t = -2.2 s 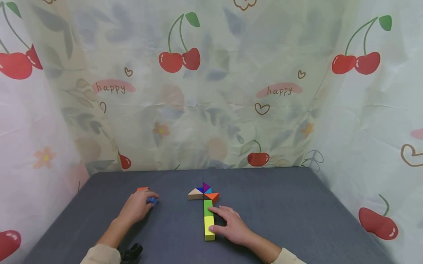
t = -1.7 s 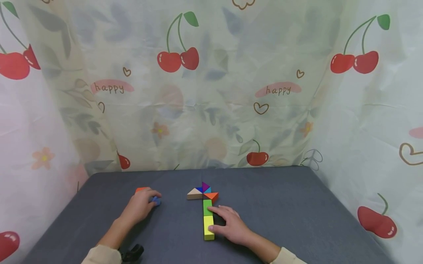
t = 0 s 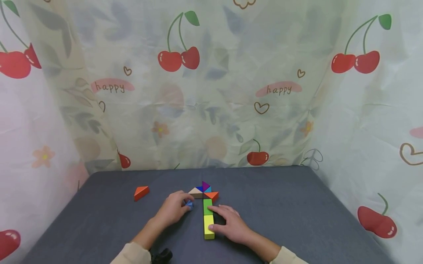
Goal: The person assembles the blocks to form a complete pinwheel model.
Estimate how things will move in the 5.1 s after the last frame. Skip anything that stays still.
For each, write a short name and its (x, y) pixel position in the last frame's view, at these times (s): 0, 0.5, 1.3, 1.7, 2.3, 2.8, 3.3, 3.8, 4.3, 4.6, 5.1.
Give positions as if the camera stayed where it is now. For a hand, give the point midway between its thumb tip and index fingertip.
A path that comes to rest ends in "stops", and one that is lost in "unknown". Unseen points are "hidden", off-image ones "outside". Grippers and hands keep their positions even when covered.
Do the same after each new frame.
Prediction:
small light blue triangular block: (189, 205) (192, 205) (197, 202) (200, 199) (200, 198) (199, 199) (195, 199) (196, 199) (197, 198) stops

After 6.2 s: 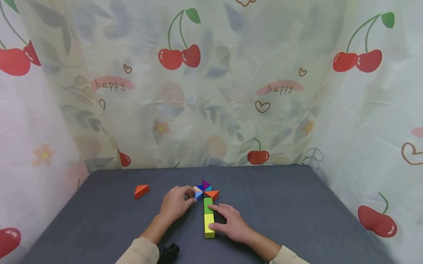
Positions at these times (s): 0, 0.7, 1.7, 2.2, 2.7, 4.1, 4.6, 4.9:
orange triangular block: (141, 191) (141, 191) (141, 191) (143, 189) (144, 187) (177, 187) (183, 198) (186, 204)
left hand: (196, 194) (170, 188) (146, 186) (144, 186) (147, 183) (178, 184) (184, 194) (187, 200)

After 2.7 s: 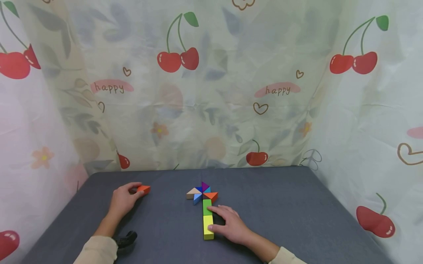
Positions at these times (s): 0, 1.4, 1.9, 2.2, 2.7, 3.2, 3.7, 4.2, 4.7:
orange triangular block: (143, 189) (175, 189) (182, 200) (185, 206) (187, 208) (192, 208) (197, 205) (199, 201) (199, 201)
left hand: (146, 185) (177, 186) (183, 196) (186, 202) (187, 206) (193, 207) (197, 206) stops

